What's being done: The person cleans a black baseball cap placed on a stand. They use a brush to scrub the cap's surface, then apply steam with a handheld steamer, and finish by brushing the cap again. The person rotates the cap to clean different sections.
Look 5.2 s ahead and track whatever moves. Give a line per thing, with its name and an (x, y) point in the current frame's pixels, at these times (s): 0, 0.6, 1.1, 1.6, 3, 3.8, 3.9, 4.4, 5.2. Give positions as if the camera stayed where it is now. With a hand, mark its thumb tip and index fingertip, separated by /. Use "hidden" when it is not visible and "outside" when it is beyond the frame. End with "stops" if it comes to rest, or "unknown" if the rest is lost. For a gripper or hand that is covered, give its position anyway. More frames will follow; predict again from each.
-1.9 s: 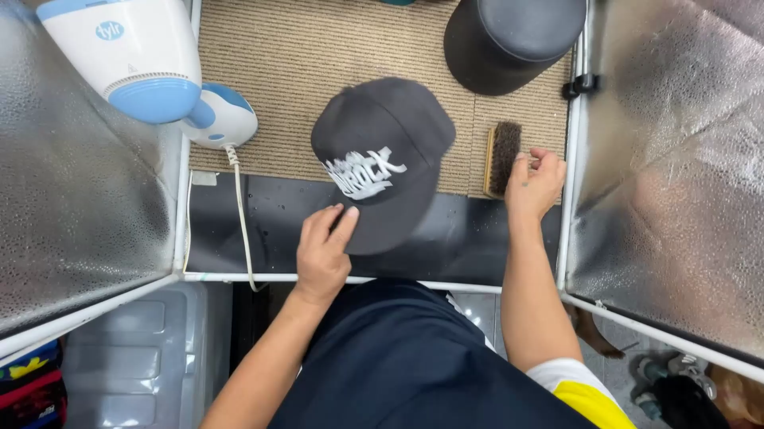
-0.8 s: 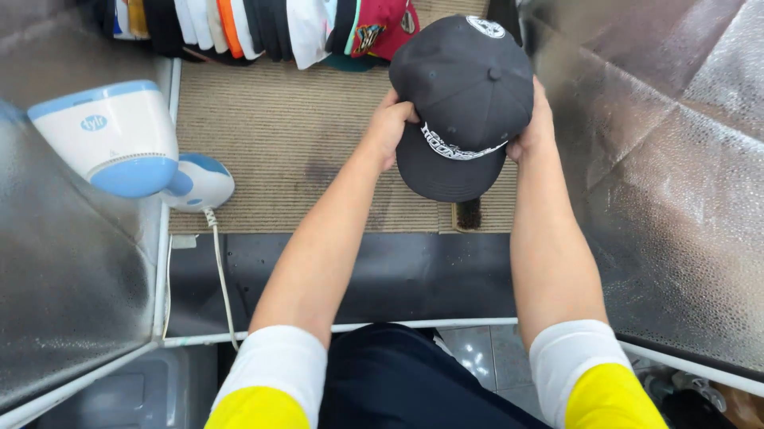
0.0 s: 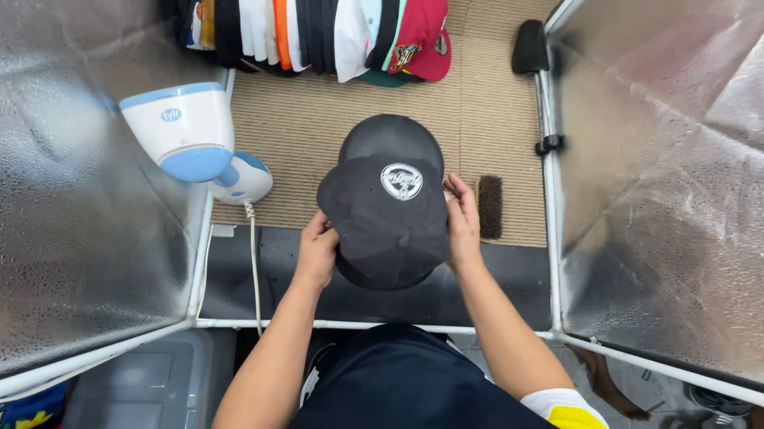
black baseball cap: (384, 218) (395, 165) (398, 177) (398, 183) (394, 190) stops
left hand: (344, 229)/(342, 200) (330, 154)/(338, 154) (334, 135)/(342, 140) (351, 134)/(351, 130) (351, 238)/(340, 224) (350, 239)/(346, 229) (351, 235)/(350, 229) (335, 153)/(337, 155) (331, 163)/(339, 171)
right hand: (447, 198)/(450, 176) (454, 125)/(454, 98) (451, 141)/(449, 115) (433, 117)/(426, 111) (452, 180)/(456, 163) (401, 133)/(398, 125) (400, 131)/(398, 125) (447, 138)/(441, 139) (457, 158)/(453, 167)

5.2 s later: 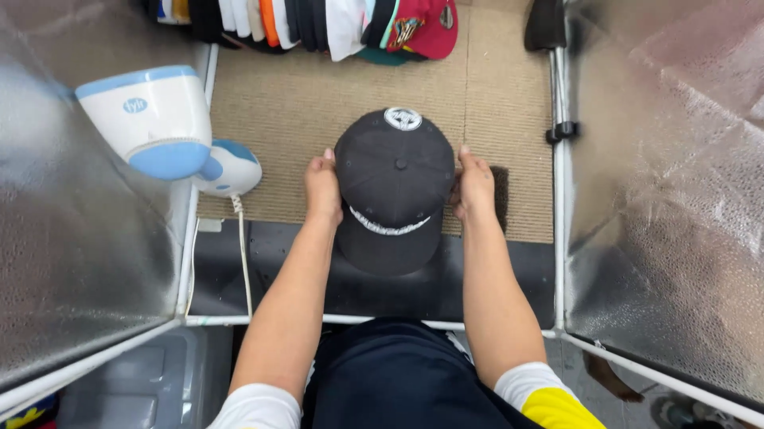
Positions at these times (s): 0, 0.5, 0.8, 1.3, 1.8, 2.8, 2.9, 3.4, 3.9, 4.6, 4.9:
wooden bristle brush: (500, 197) (500, 197) (502, 188) (504, 173) (400, 132) (392, 136) (404, 103) (409, 124) (443, 121) (462, 144) (461, 139)
left hand: (328, 153)/(338, 162) (333, 158)/(342, 167) (323, 164)/(329, 171) (348, 229)/(324, 204) (423, 233)/(421, 206) (429, 234)/(423, 210) (428, 227)/(422, 202) (428, 229)/(419, 204) (427, 227)/(421, 202) (391, 212)/(343, 173) (410, 229)/(378, 190)
right hand: (464, 150)/(460, 159) (449, 155)/(455, 160) (484, 154)/(498, 153) (515, 160)/(527, 140) (423, 165)/(415, 141) (411, 157)/(405, 139) (421, 107)/(422, 98) (427, 145)/(430, 125) (453, 122)/(451, 123) (476, 142)/(473, 133) (473, 151)/(479, 128)

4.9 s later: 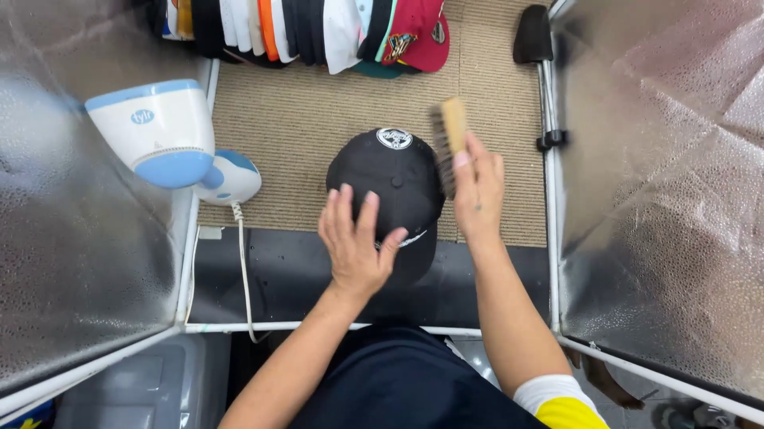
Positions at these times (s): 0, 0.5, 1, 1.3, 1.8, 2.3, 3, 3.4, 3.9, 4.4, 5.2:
wooden bristle brush: (450, 143) (404, 141) (442, 156) (457, 189) (460, 185) (442, 148) (374, 143) (385, 109) (412, 116) (361, 131) (358, 143)
left hand: (404, 232)/(373, 195) (408, 241)/(392, 206) (408, 240)/(393, 206) (408, 239)/(394, 206) (408, 240)/(395, 207) (403, 242)/(389, 207) (377, 168)/(376, 143) (383, 114)/(388, 102) (413, 125)/(407, 117) (364, 153)/(354, 133) (370, 169)/(361, 145)
right hand: (463, 157)/(469, 135) (413, 166)/(415, 143) (452, 178)/(459, 150) (468, 191)/(471, 179) (473, 187)/(476, 173) (451, 151)/(457, 147) (377, 232)/(373, 213) (378, 232)/(374, 218) (377, 238)/(371, 221) (385, 229)/(382, 216) (387, 233)/(418, 162)

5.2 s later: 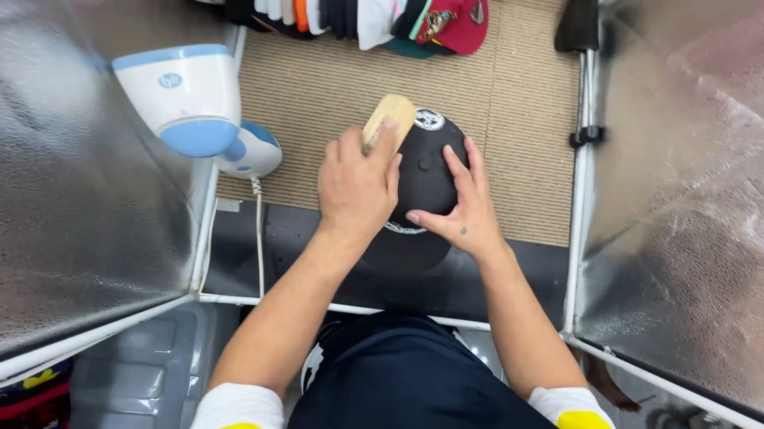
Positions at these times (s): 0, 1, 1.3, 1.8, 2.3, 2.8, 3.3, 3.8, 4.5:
wooden bristle brush: (388, 125) (334, 142) (391, 102) (468, 155) (441, 112) (355, 171) (344, 177) (334, 184) (412, 191)
left hand: (397, 154)/(390, 128) (338, 159)/(323, 152) (398, 129)/(387, 107) (458, 173)/(465, 156) (441, 144)/(430, 121) (356, 188)/(338, 162) (353, 199)/(335, 176) (337, 197)/(324, 186) (371, 232)/(336, 212)
right hand: (408, 222)/(447, 150) (408, 223)/(449, 151) (407, 216)/(420, 184) (408, 219)/(409, 198) (412, 222)/(423, 195) (423, 213)/(436, 190) (455, 198)/(454, 190) (452, 198)/(454, 190) (423, 218)/(420, 187)

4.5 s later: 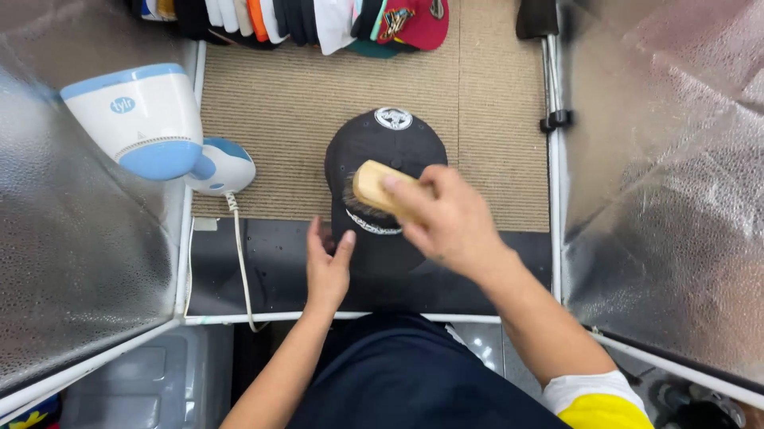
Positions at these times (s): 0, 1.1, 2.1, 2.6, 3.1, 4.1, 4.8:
black baseball cap: (383, 181) (381, 191) (390, 165) stops
wooden bristle brush: (384, 191) (368, 135) (481, 123) (423, 162) (334, 223) (433, 221) (390, 228)
left hand: (352, 236)/(316, 219) (353, 239)/(340, 228) (358, 220)/(350, 212) (356, 214)/(349, 206) (351, 235)/(353, 228) (353, 240)/(353, 237) (358, 244)/(357, 234)
right hand: (399, 216)/(392, 186) (377, 162)/(372, 135) (476, 143)/(496, 112) (422, 192)/(440, 165) (337, 248)/(339, 225) (439, 240)/(445, 213) (403, 248)/(406, 231)

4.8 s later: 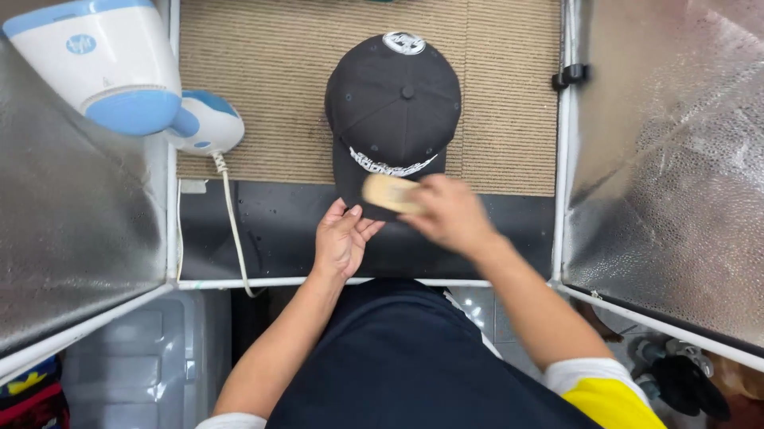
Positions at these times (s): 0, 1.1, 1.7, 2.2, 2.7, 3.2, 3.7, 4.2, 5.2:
black baseball cap: (392, 123) (390, 126) (394, 137) (395, 137) (392, 136) (393, 141) (393, 148) (392, 152) (389, 146)
wooden bristle brush: (393, 194) (478, 114) (517, 113) (510, 143) stops
white and blue handheld steamer: (119, 79) (119, 79) (119, 79) (119, 79) (132, 76) (287, 46) outside outside outside
left hand: (357, 210)/(356, 200) (361, 213)/(355, 209) (343, 185)/(305, 165) (348, 173)/(336, 144) (195, 100)/(155, 98) (296, 72)/(267, 36) (394, 41)/(382, 9) (400, 52)/(406, 2) (377, 48)/(367, 23)
right hand: (406, 216)/(408, 197) (470, 131)/(489, 118) (492, 119)/(497, 105) (448, 84)/(441, 76) (425, 121)/(444, 85) (402, 136)/(405, 119) stops

